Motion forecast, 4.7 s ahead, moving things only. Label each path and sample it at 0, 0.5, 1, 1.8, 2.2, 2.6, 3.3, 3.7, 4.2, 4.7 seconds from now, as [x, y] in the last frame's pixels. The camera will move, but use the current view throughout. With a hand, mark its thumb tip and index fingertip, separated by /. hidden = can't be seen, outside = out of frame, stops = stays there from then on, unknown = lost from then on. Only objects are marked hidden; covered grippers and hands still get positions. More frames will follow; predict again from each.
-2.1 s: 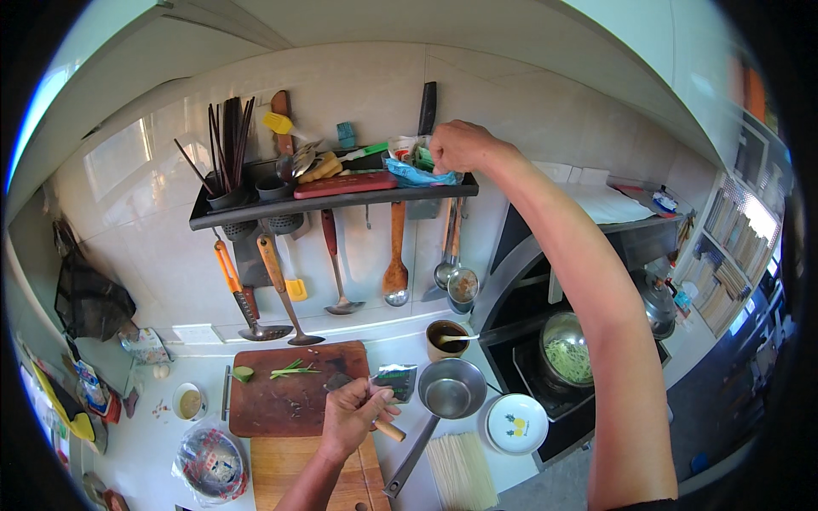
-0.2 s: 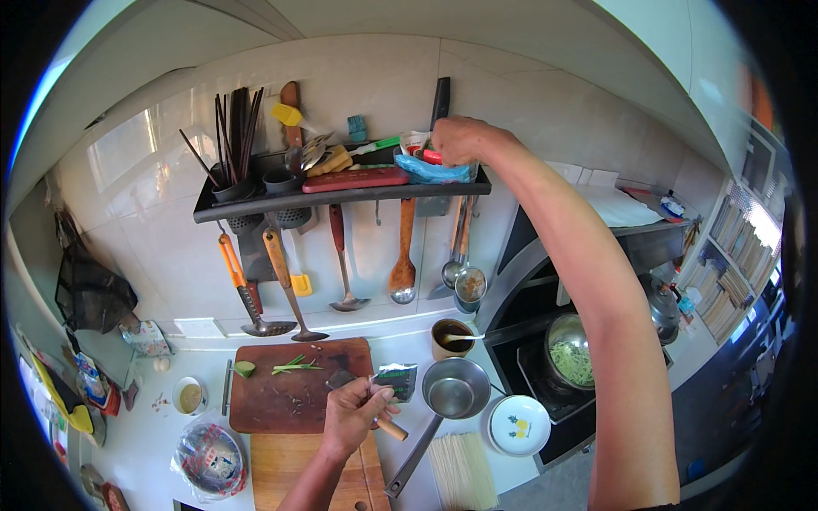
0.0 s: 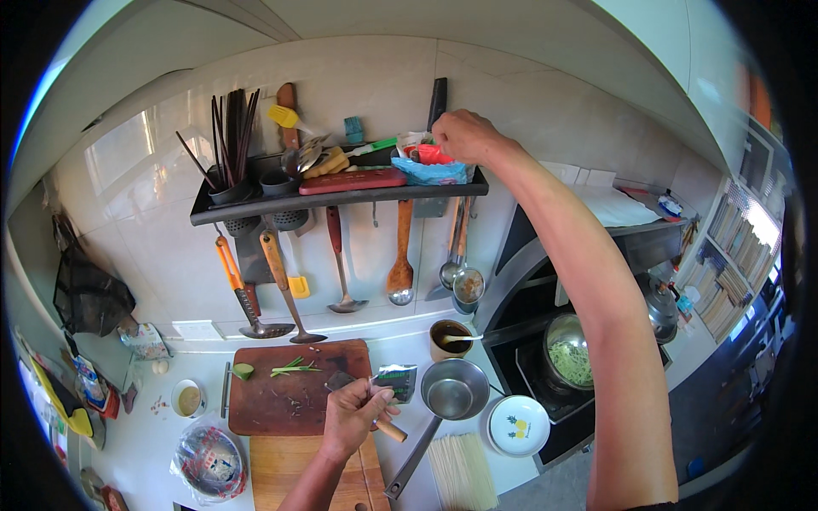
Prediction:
red seasoning packet: [431, 155] [437, 147] [439, 141] [442, 129] [455, 110] [446, 129] [428, 155] [436, 161] stops
dark green and silver foil sachet: [395, 382] [398, 382] [400, 384] [400, 382] [399, 372] [408, 374] [404, 380] [393, 296] [443, 123] [431, 149]
left hand: [388, 392]/[390, 397] [391, 393]/[393, 399] [393, 395]/[394, 400] [393, 393]/[395, 397] [393, 381]/[395, 389] [401, 384]/[402, 391] [397, 390]/[398, 396] [386, 308]/[391, 316] [397, 319]/[402, 312] [355, 406]/[363, 403]
right hand: [452, 142]/[450, 144] [451, 132]/[448, 135] [457, 131]/[446, 124] [458, 126]/[453, 121] [467, 107]/[468, 100] [459, 124]/[459, 120] [445, 150]/[445, 152] [394, 235]/[397, 230] [449, 118]/[454, 116] [449, 144]/[452, 149]

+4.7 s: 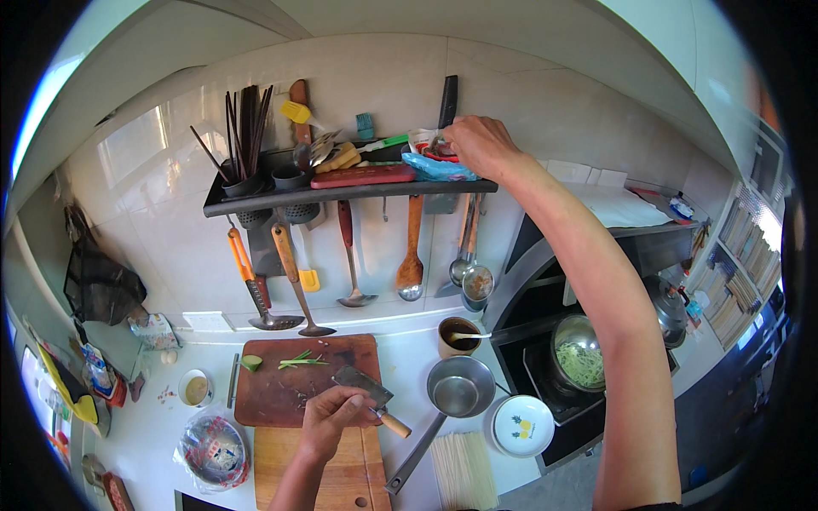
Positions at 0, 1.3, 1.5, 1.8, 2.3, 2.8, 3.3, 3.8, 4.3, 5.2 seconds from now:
left hand: [360, 398]/[368, 396] [552, 464]/[548, 448] [584, 471]/[587, 467] [654, 483]/[654, 482] [670, 483]/[664, 483] [665, 453]/[661, 452] [674, 441]/[670, 442] [679, 445]/[673, 444] [672, 459]/[668, 457] [667, 492]/[663, 487]
right hand: [461, 141]/[464, 146] [580, 458]/[565, 450] [671, 444]/[665, 440] [693, 462]/[690, 459] [701, 445]/[698, 444] [645, 402]/[640, 405] [634, 405]/[636, 402] [647, 429]/[643, 429] [680, 456]/[671, 460] [660, 507]/[654, 506]

